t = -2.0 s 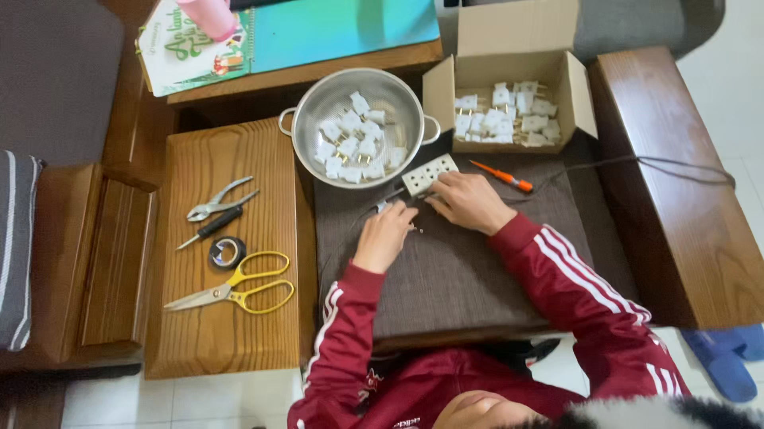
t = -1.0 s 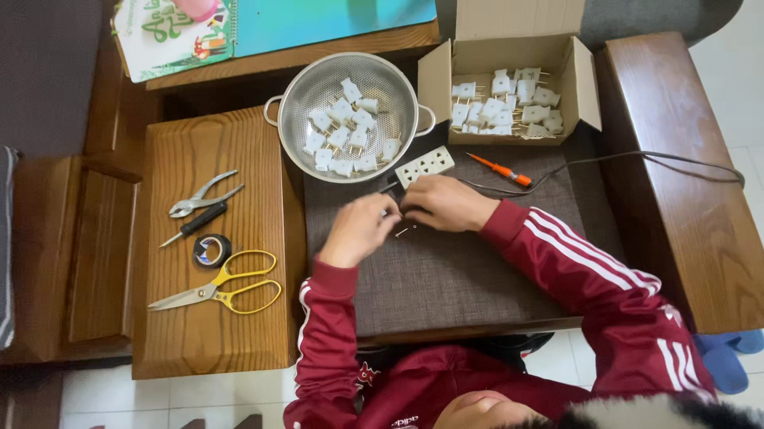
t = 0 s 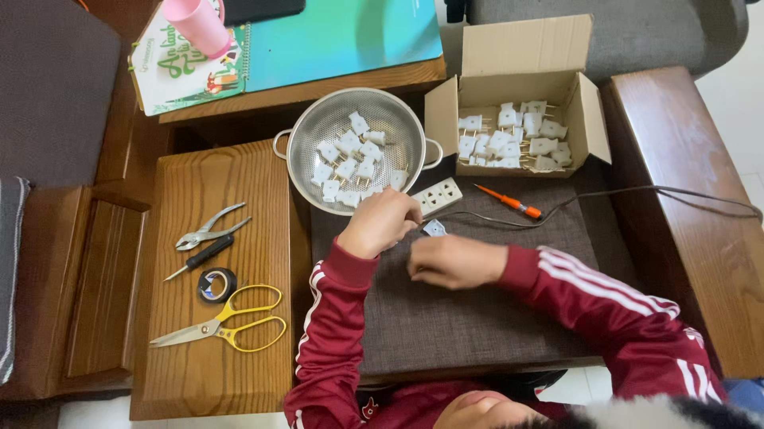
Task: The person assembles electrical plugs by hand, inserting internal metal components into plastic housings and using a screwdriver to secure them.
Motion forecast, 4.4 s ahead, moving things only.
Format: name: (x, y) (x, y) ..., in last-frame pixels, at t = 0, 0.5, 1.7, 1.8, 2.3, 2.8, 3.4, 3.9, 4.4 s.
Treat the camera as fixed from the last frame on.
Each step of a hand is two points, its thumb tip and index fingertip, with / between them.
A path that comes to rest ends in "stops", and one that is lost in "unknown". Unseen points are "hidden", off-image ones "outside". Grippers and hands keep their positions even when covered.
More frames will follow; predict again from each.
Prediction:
white plug housing base half: (434, 228) (439, 233) (418, 161) (424, 163) (424, 159) (428, 153) (426, 162) stops
brass plug pin: hidden hidden (434, 150) (433, 155) (424, 153) (416, 150) (419, 154) stops
left hand: (413, 228)/(413, 225) (431, 238)/(433, 221) (413, 163)/(415, 137) (420, 166)/(421, 138) (423, 159)/(424, 142) (411, 152)/(417, 143) (415, 155)/(421, 147) (415, 154)/(420, 145) (423, 158)/(425, 142)
right hand: (416, 279)/(417, 276) (465, 155)/(471, 150) (439, 148)/(441, 139) (436, 155)/(438, 146) (428, 158)/(430, 148) (438, 152)/(437, 139) (435, 156)/(430, 147) stops

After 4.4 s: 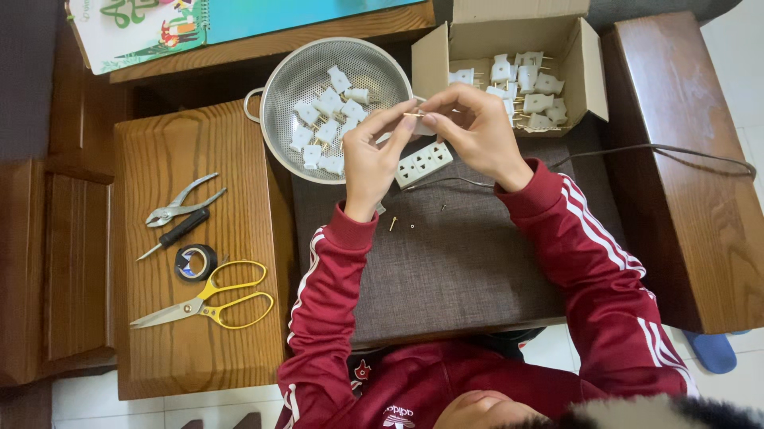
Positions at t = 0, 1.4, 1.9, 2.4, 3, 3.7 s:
white plug housing base half: (421, 124) (386, 101) (383, 103) (402, 113) (413, 119) (410, 123)
brass plug pin: (393, 223) hidden (395, 230) (415, 140) (417, 127) (419, 114)
left hand: (412, 117)/(414, 99) (370, 100)/(369, 87) (366, 102)/(366, 93) (389, 116)/(391, 105) (419, 136)/(411, 105) (421, 127)/(417, 104)
right hand: (423, 116)/(422, 103) (401, 225)/(392, 224) (398, 225)/(397, 226) (420, 136)/(416, 133) (424, 120)/(423, 117) (426, 123)/(424, 111)

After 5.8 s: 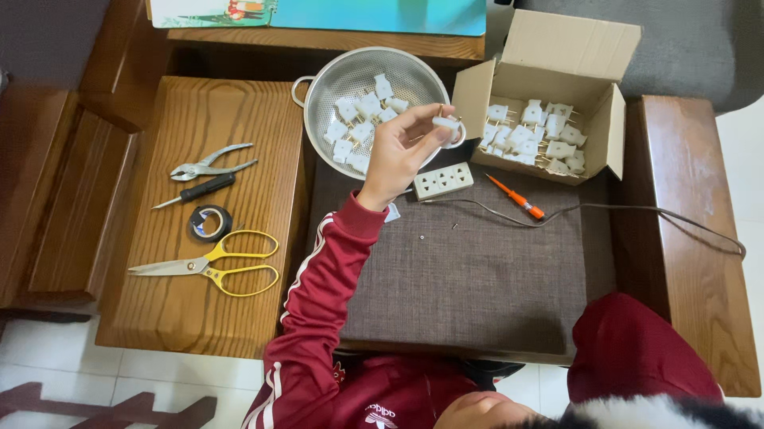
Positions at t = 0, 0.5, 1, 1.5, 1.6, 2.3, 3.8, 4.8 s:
white plug housing base half: (445, 124) (451, 132) (462, 145) (468, 146) (468, 147) (465, 143) stops
left hand: (451, 128)/(450, 104) (456, 138)/(460, 117) (466, 150)/(472, 127) (472, 154)/(475, 131) (472, 154)/(475, 131) (467, 151)/(470, 130) stops

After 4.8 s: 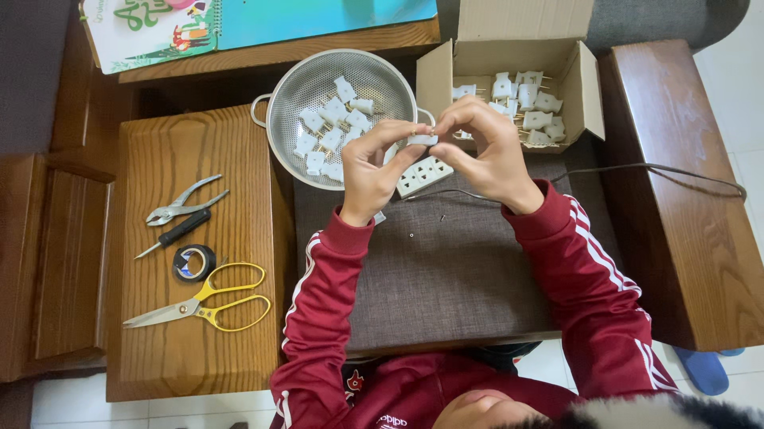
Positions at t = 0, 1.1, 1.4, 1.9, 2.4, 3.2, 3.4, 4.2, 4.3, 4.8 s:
white plug housing base half: (421, 141) (430, 135) (426, 126) (431, 117) (418, 119) (380, 111) (382, 111) (389, 116) (391, 117) (396, 121)
white plug housing cover half: (380, 217) (380, 217) (380, 217) (380, 217) (380, 217) (372, 215) (374, 216) (378, 230) (381, 230) (419, 158)
brass plug pin: hidden hidden hidden (409, 118) (396, 120) (357, 109) (357, 109) (364, 113) (365, 113) (371, 116)
left hand: (428, 146)/(426, 126) (426, 140)/(426, 121) (424, 137)/(425, 108) (421, 130)/(420, 98) (406, 123)/(409, 103) (364, 112)/(366, 99) (364, 111)/(367, 98) (376, 114)/(378, 102) (376, 114)/(378, 100) (383, 116)/(384, 103)
right hand: (430, 143)/(435, 129) (432, 135)/(437, 126) (433, 132)/(438, 124) (433, 125)/(426, 128) (424, 131)/(418, 134) (396, 215)/(377, 225) (382, 230)/(375, 224) (381, 238)/(375, 226) (384, 237)/(377, 227) (413, 178)/(400, 156)

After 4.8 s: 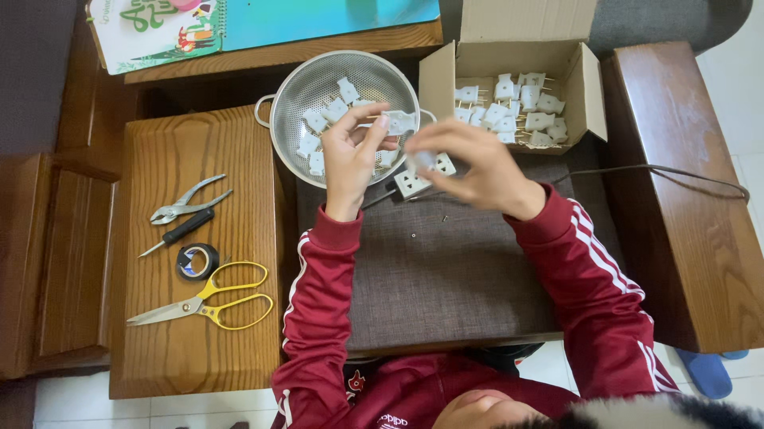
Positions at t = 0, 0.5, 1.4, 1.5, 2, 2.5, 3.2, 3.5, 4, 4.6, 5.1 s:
white plug housing base half: (400, 122) (410, 131) (416, 129) (416, 129) (422, 128) (424, 127) (424, 127) (419, 125) (388, 114) stops
white plug housing cover half: (423, 158) (429, 135) (427, 133) (427, 133) (428, 130) (430, 128) (430, 127) (422, 122) (392, 111) stops
brass plug pin: (375, 117) (394, 122) (397, 120) (398, 119) (404, 119) (407, 118) (403, 116) (401, 112) (371, 96) (375, 94) hidden
brass plug pin: hidden hidden hidden hidden hidden hidden (400, 131) (398, 126) (364, 109) (367, 107) hidden
left hand: (387, 117)/(388, 104) (404, 126)/(404, 110) (405, 123)/(406, 105) (406, 123)/(406, 105) (399, 118)/(406, 103) (404, 120)/(411, 104) (418, 132)/(408, 102) (419, 128)/(407, 97) (390, 117)/(378, 92) stops
right hand: (416, 179)/(404, 156) (420, 144)/(415, 122) (419, 140)/(413, 121) (419, 140)/(415, 121) (420, 136)/(416, 115) (422, 134)/(417, 116) (419, 135)/(418, 110) (425, 129)/(425, 111) (432, 197)/(427, 193) (414, 229)/(420, 228) (414, 227)/(413, 222)

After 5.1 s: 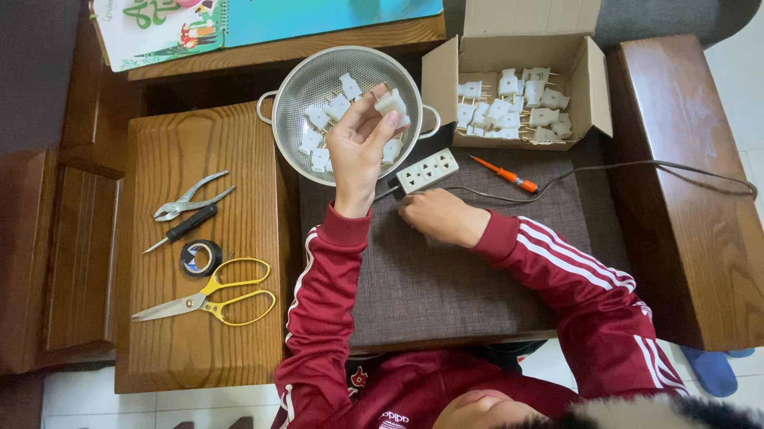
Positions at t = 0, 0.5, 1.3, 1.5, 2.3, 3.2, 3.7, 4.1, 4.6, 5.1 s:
white plug housing base half: (392, 108) (398, 114) (425, 117) (428, 118) (431, 121) (423, 126) (427, 126) stops
white plug housing cover half: (394, 106) (401, 111) (426, 116) (429, 117) (432, 119) (424, 126) (428, 126) stops
brass plug pin: hidden hidden (430, 102) (433, 101) hidden hidden (441, 113) (450, 104) (448, 102) hidden
left hand: (397, 112)/(384, 86) (404, 119)/(390, 92) (422, 130)/(416, 99) (424, 131)/(419, 100) (426, 132)/(422, 102) (420, 123)/(423, 104) (423, 127)/(428, 109) (433, 133)/(436, 106) (431, 133)/(431, 107) (433, 134)/(426, 124)
right hand: (416, 223)/(415, 218) (422, 185)/(422, 181) (435, 127)/(435, 124) (437, 127)/(438, 123) (432, 132)/(440, 106) (431, 126)/(430, 111) (432, 124)/(427, 108) (440, 113)/(435, 97) (444, 111)/(434, 99) (440, 112)/(429, 105)

